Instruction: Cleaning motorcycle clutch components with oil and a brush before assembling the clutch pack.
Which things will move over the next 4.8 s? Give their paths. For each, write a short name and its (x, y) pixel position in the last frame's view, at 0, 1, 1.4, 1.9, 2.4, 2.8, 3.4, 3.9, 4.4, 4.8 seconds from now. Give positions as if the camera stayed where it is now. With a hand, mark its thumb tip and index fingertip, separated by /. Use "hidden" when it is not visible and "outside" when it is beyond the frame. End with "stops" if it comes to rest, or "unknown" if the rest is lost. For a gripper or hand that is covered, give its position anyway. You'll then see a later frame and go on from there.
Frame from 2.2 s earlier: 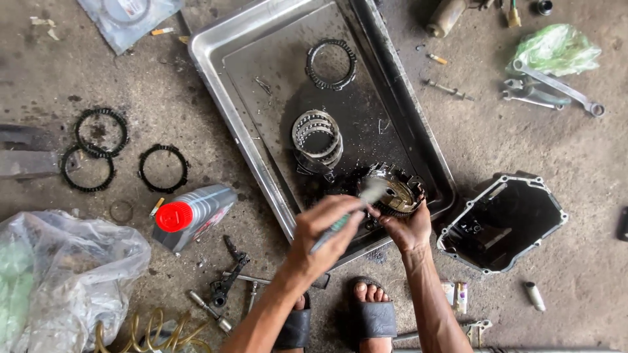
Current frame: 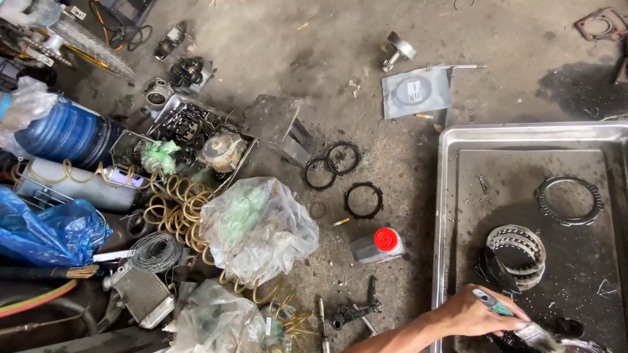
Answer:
geared metal clutch basket: hidden outside outside outside outside (583, 350) outside outside outside (592, 342)
green-handled paintbrush: (510, 316) outside outside outside (466, 318) (548, 352) (545, 343) (498, 339) (472, 305) outside
left hand: (519, 325)/(525, 318) outside outside outside (468, 323)/(472, 314) outside (548, 347)/(564, 348) (503, 340)/(514, 342) (477, 311)/(480, 308) outside

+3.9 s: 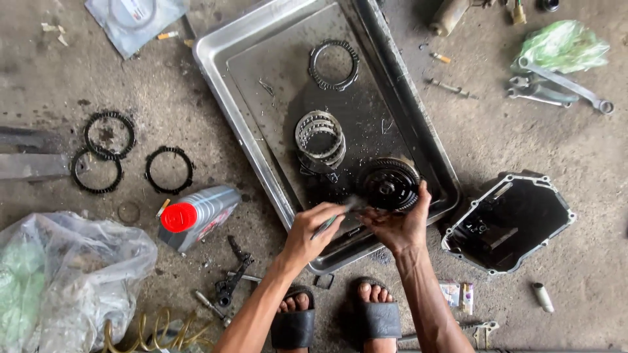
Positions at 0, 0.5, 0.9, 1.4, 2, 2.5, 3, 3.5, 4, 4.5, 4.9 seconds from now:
geared metal clutch basket: (389, 185) (404, 183) (385, 175) (388, 177) (397, 178) (396, 179) (392, 186) (391, 188) (392, 183) (387, 187) (386, 179)
green-handled paintbrush: (336, 218) (311, 202) (374, 205) (375, 188) (365, 190) (344, 186) (367, 229) (346, 210) (352, 204) (334, 174) (367, 207)
left hand: (339, 216)/(345, 212) (317, 204)/(317, 201) (380, 204)/(385, 197) (380, 193)/(388, 185) (366, 200)/(375, 194) (346, 208)/(357, 205) (364, 228)/(369, 222) (353, 211)/(359, 205) (359, 204)/(365, 200) (345, 174)/(349, 165) (372, 209)/(377, 205)
right hand: (429, 179)/(379, 189) (443, 190)/(398, 185) (420, 182)/(383, 183) (423, 179)/(387, 177) (432, 183)/(388, 181) (430, 191)/(381, 190) (427, 194)/(386, 200) (425, 192)/(377, 195) (430, 184)/(381, 188) (423, 187)/(370, 189) (416, 186)/(380, 193)

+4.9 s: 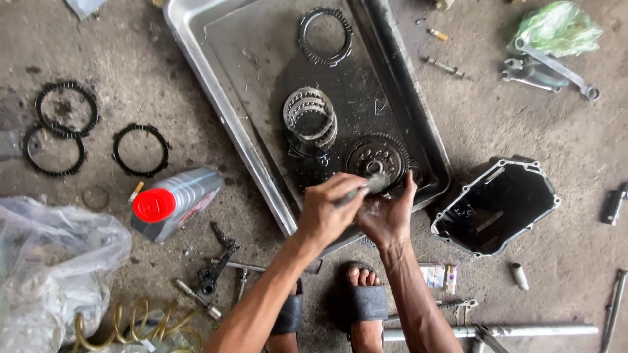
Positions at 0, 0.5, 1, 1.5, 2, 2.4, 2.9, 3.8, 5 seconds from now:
geared metal clutch basket: (378, 163) (388, 167) (372, 170) (376, 169) (382, 173) (390, 179) (394, 180) (410, 183) (364, 180)
green-handled paintbrush: (359, 192) (305, 192) (300, 195) (367, 179) (340, 198) (291, 190) (314, 192) (283, 205) hidden
grey oil bottle with red cap: (176, 202) (176, 202) (176, 202) (176, 202) (176, 202) (176, 202) (176, 202) (176, 202) (273, 156)
left hand: (364, 194)/(369, 190) (312, 189)/(315, 183) (307, 197)/(308, 192) (368, 173)/(373, 171) (347, 194)/(353, 192) (302, 186)/(303, 179) (325, 192)/(327, 188) (307, 209)/(297, 193) (324, 180)/(345, 151)
right hand: (409, 170)/(371, 177) (422, 168)/(376, 164) (349, 197)/(413, 149) (354, 203)/(395, 149) (359, 206)/(417, 149) (421, 179)/(406, 160) (430, 176)/(382, 173) (429, 177)/(384, 167) (368, 186)/(371, 164)

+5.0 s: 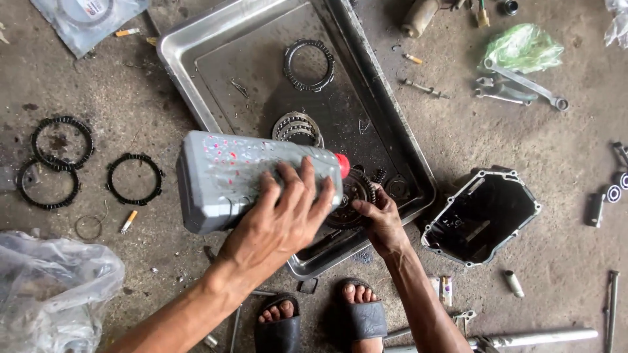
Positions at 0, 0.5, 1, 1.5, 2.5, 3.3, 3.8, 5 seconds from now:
geared metal clutch basket: (351, 198) (398, 231) (417, 218) (448, 224) (443, 221) (461, 209) (448, 256) (577, 278)
grey oil bottle with red cap: (260, 180) (255, 334) outside outside outside outside outside outside
left hand: (310, 201)/(327, 173) (345, 327)/(430, 323) outside outside outside outside outside outside
right hand: (355, 204)/(358, 183) (372, 260)/(386, 233) (379, 253)/(395, 204) (398, 253)/(407, 204) (478, 204)/(456, 200) (515, 202)/(493, 195) (483, 268)/(507, 223) outside/(617, 236)

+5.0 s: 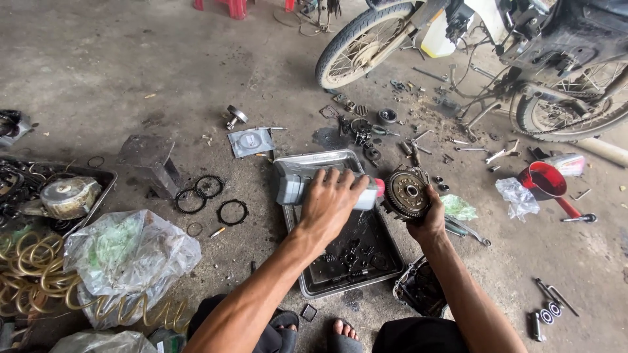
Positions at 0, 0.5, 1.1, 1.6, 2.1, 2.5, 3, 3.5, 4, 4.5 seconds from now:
geared metal clutch basket: (407, 194) (407, 214) (391, 195) (387, 195) (383, 211) (367, 241) (368, 235) (370, 219) (376, 213) (374, 214)
grey oil bottle with red cap: (325, 188) (319, 176) (322, 189) (330, 190) (320, 193) (324, 191) (318, 194) (313, 193) (315, 202) (307, 198)
left hand: (346, 193)/(359, 178) (341, 186)/(361, 171) (356, 196)/(359, 182) (360, 194)/(369, 183) (345, 205)/(353, 200) (351, 207)/(361, 199) (348, 207)/(357, 198) (339, 206)/(341, 202) (335, 204)/(343, 195) (312, 205)/(323, 188)
right hand: (426, 182)/(412, 182) (426, 192)/(407, 193) (403, 182)/(397, 189) (381, 196)/(383, 200) (384, 230)/(378, 229) (376, 239)/(370, 233) (368, 245)/(362, 232) (370, 242)/(359, 243) (379, 236)/(368, 235) (376, 239)/(359, 228)

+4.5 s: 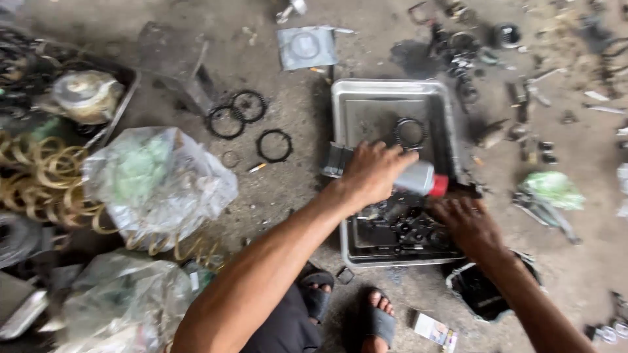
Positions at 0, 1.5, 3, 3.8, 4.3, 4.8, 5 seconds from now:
geared metal clutch basket: (459, 196) (502, 246) outside outside outside outside outside
grey oil bottle with red cap: (383, 171) (311, 170) stops
air blow gun with coiled yellow hose: hidden (248, 304) outside outside outside outside outside
left hand: (387, 180)/(409, 161) (249, 325)/(245, 294) outside outside outside outside outside
right hand: (450, 228)/(432, 209) (493, 269)/(512, 240) outside outside outside outside outside

